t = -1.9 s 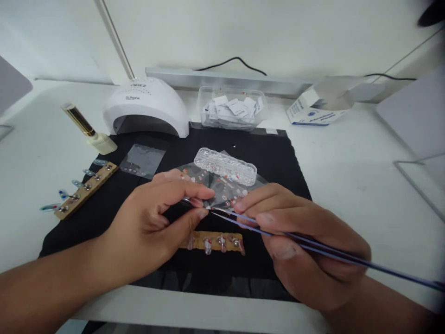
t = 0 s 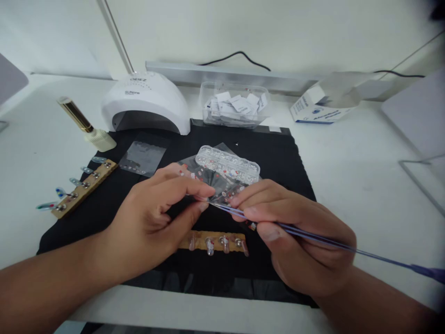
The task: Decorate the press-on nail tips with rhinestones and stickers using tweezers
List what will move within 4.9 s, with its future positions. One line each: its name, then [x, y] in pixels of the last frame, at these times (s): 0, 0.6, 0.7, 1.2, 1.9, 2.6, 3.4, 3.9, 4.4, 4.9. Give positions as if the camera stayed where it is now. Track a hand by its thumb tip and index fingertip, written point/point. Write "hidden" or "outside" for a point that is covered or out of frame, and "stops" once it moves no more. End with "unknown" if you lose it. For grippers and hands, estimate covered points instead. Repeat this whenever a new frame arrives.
purple tweezers: [313, 238] [320, 234] [322, 227] [322, 195] [297, 198] [303, 204] [306, 200] [328, 212] [356, 255] [316, 229]
clear cartoon sticker sheet: [204, 174] [200, 167] [198, 164] [200, 188] [199, 179] stops
small white nail sticker: hidden [208, 209] [211, 207] [227, 217] [231, 247] [229, 248] [228, 232] [228, 239] [243, 259] [230, 249]
left hand: [201, 199]/[212, 197] [197, 198]/[208, 184] [194, 193]/[204, 180] [177, 164]/[170, 145] [214, 240]/[219, 243] [215, 236]/[212, 253] [208, 229]/[216, 234] [197, 222]/[210, 220] [217, 249]/[218, 245] [224, 247]/[222, 246]
right hand: [254, 229]/[242, 221] [262, 224]/[251, 213] [267, 214]/[255, 205] [264, 195]/[266, 196] [255, 212]/[255, 214] [261, 215]/[258, 217] [282, 203]/[267, 202] [283, 209]/[276, 207] [285, 241]/[283, 243] [262, 231]/[260, 232]

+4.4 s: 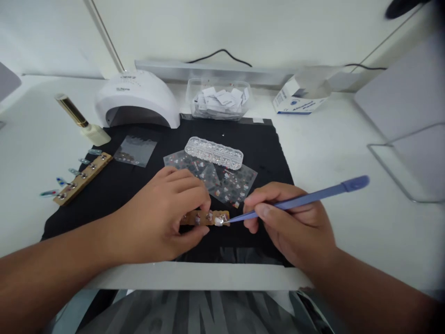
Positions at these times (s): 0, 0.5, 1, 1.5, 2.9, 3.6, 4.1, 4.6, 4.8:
purple tweezers: [296, 202] [276, 193] stops
left hand: [202, 221]/[202, 216] [208, 219]/[206, 217] [209, 219]/[209, 219] [210, 216]/[210, 216] [207, 218]/[218, 216] [209, 218]/[213, 217] [209, 219]/[219, 218] stops
right hand: [250, 202]/[248, 203] [238, 201]/[235, 201] stops

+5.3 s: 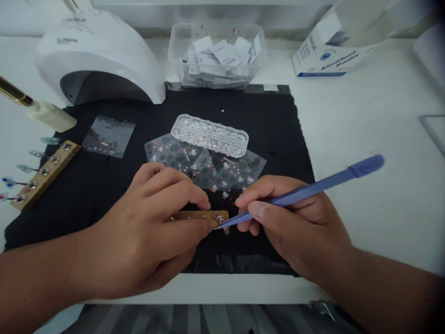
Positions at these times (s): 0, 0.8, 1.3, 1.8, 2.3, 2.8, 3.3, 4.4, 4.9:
purple tweezers: [299, 195] [346, 180] [348, 177] [333, 177] [330, 176] [330, 176] [326, 174] [324, 173] [322, 173]
left hand: [191, 225]/[210, 230] [201, 224]/[229, 224] [181, 216]/[204, 216] [196, 217]/[217, 226] [196, 214]/[220, 227] [190, 204]/[202, 215] [199, 227]/[202, 214] [203, 223]/[208, 223] [201, 228]/[204, 217]
right hand: [239, 203]/[242, 205] [281, 171]/[289, 181] [280, 166]/[289, 176] [274, 171]/[281, 178] [272, 171]/[279, 178] [276, 170]/[284, 177] [273, 168]/[284, 179] [276, 168]/[280, 178] [278, 168]/[278, 177]

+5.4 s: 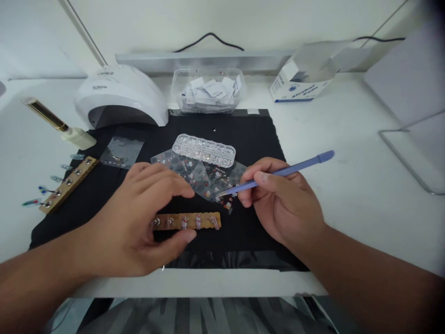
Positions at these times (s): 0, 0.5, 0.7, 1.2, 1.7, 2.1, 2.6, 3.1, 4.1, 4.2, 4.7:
purple tweezers: [277, 174] [275, 173] [273, 173] [275, 165] [293, 159] [330, 167] [304, 188] [268, 220] [275, 207] [276, 206] [279, 209]
clear cartoon sticker sheet: [175, 166] [173, 176] [177, 175] [181, 176] [173, 164] [170, 150] [171, 133] [183, 145] stops
left hand: [188, 222]/[192, 198] [160, 163]/[161, 161] [168, 170]/[167, 154] [177, 182]/[176, 150] [163, 145]/[164, 137] [144, 131]/[154, 126] [139, 143]/[133, 152] [156, 168]/[153, 171] [172, 195]/[176, 178] [173, 195]/[176, 176] [172, 194]/[178, 175]
right hand: [249, 174]/[250, 179] [245, 170]/[246, 177] [245, 169]/[243, 173] [250, 159]/[244, 162] [263, 150]/[260, 156] [289, 149]/[284, 156] [240, 174]/[229, 181] [208, 207]/[193, 217] [217, 194]/[200, 192] [217, 193]/[200, 192] [220, 195]/[199, 205]

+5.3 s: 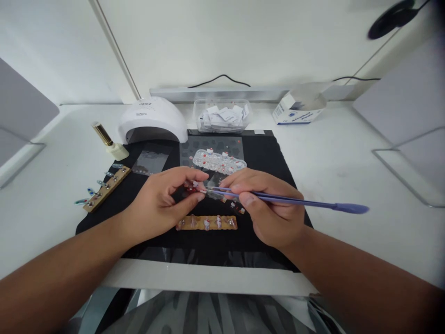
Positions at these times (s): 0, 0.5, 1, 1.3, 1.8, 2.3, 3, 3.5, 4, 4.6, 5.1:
purple tweezers: [284, 199] [286, 193] [299, 165] [297, 166] [293, 171] [286, 191] [291, 182] [294, 163] [271, 152] [266, 157] [270, 162]
clear cartoon sticker sheet: [211, 160] [198, 151] [186, 145] [186, 144] [188, 148] [200, 154] [194, 151] [208, 148] stops
left hand: [200, 194]/[207, 179] [194, 179]/[195, 163] [183, 162]/[179, 145] [184, 163]/[180, 146] [186, 168]/[184, 149] [195, 183]/[196, 161] [190, 175]/[190, 155] [181, 163]/[176, 148] [189, 172]/[188, 162] [190, 176]/[191, 165] [202, 183]/[215, 178]
right hand: [241, 193]/[231, 197] [249, 184]/[240, 188] [265, 152]/[261, 159] [261, 152]/[260, 158] [255, 164]/[251, 167] [250, 188]/[241, 192] [256, 177]/[249, 180] [258, 156]/[255, 158] [247, 159]/[248, 164] [245, 168]/[248, 170] [255, 169]/[253, 172]

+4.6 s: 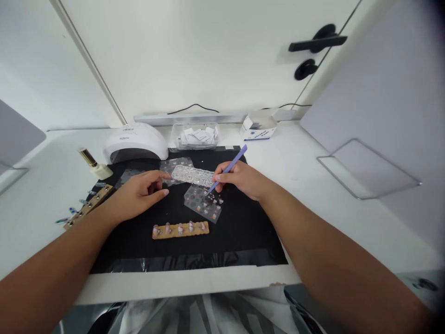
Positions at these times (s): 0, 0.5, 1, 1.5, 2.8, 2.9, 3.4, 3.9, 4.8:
purple tweezers: [227, 170] [228, 173] [231, 172] [230, 170] [221, 181] [224, 180] [231, 196] [228, 191] [229, 187]
clear sheet with metallic decals: [129, 176] [129, 176] [129, 176] [142, 176] [141, 165] [140, 166] [170, 167] [153, 164] [172, 166]
left hand: [168, 190]/[170, 180] [180, 195]/[192, 190] [148, 171]/[145, 164] [144, 185]/[137, 168] [148, 176]/[138, 150] [147, 172]/[136, 148] [176, 168]/[173, 182] [168, 182]/[156, 154] [184, 204]/[177, 187]
right hand: [212, 179]/[215, 181] [216, 180]/[217, 182] [220, 177]/[218, 181] [215, 175]/[214, 179] [207, 186]/[205, 189] [209, 185]/[206, 188] [212, 207]/[203, 212] [211, 194]/[202, 194] [216, 187]/[207, 189]

